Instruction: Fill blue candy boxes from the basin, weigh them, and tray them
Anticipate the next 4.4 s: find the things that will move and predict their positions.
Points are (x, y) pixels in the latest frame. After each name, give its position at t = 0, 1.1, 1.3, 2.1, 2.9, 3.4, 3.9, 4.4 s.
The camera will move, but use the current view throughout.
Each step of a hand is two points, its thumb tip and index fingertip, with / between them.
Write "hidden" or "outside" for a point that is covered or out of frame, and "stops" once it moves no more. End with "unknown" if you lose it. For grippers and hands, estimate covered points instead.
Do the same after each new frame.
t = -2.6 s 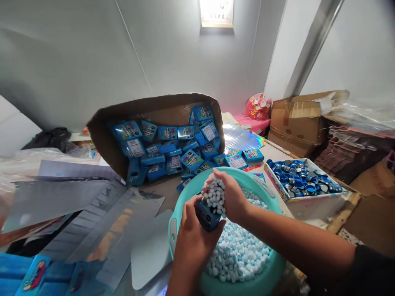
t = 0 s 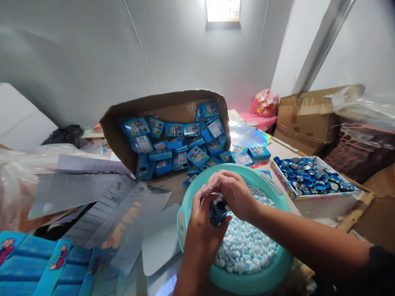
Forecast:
left hand: (224, 214)/(218, 196) (220, 212)/(214, 192) (219, 212)/(215, 196) (220, 209)/(209, 191) stops
right hand: (219, 177)/(216, 187) (219, 177)/(215, 189) (219, 175)/(215, 191) (205, 196)/(206, 210) (211, 189)/(209, 206) (209, 189)/(208, 207) (218, 172)/(211, 192) (219, 172)/(208, 189)

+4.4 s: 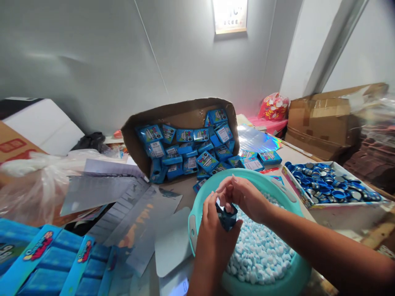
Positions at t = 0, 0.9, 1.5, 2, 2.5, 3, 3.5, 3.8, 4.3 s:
blue candy box: (226, 215) (225, 212) (218, 210) (214, 210) (217, 210) (219, 213) (218, 213) (220, 213) (217, 212)
left hand: (234, 220)/(218, 193) (233, 218)/(215, 193) (229, 215)/(209, 193) (226, 213)/(204, 192) (226, 213)/(208, 192) (227, 216)/(208, 193) (227, 215)/(200, 192) (230, 218)/(210, 194) (226, 216)/(218, 203)
right hand: (229, 177)/(218, 194) (226, 174)/(220, 186) (230, 196)/(230, 199) (236, 229)/(236, 223) (231, 206)/(226, 206) (216, 198)/(217, 199) (216, 197)/(216, 200) (220, 196)/(212, 197) (227, 203)/(222, 202)

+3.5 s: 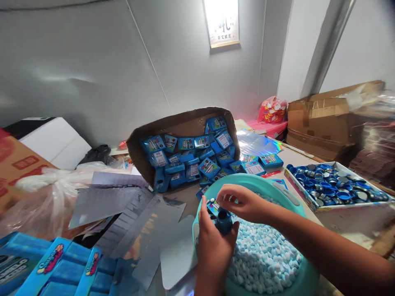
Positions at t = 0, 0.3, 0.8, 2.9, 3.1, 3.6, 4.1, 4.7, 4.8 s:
blue candy box: (222, 220) (224, 219) (221, 218) (213, 212) (212, 210) (205, 212) (215, 216) (223, 214) (224, 215)
handful of white and blue candies: hidden hidden hidden hidden (233, 234) (231, 209) (227, 193) (222, 191) (221, 191)
left hand: (231, 221)/(203, 199) (234, 224)/(213, 200) (230, 223)/(221, 210) (224, 215)/(207, 196) (226, 214)/(203, 194) (222, 211)/(191, 194) (226, 223)/(203, 200) (235, 220)/(218, 196) (235, 222)/(220, 197)
right hand: (218, 204)/(219, 206) (223, 203)/(215, 203) (230, 209)/(226, 208) (224, 213)/(217, 232) (221, 211)/(214, 229) (231, 194)/(227, 198) (223, 179)/(222, 182) unknown

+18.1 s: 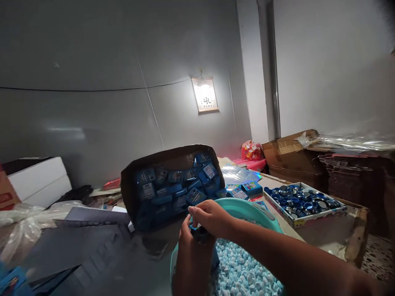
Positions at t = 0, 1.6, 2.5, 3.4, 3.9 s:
right hand: (189, 210)/(194, 227) (182, 224)/(195, 227) (186, 221)/(196, 233) (194, 216)/(199, 226) (197, 193)/(201, 224)

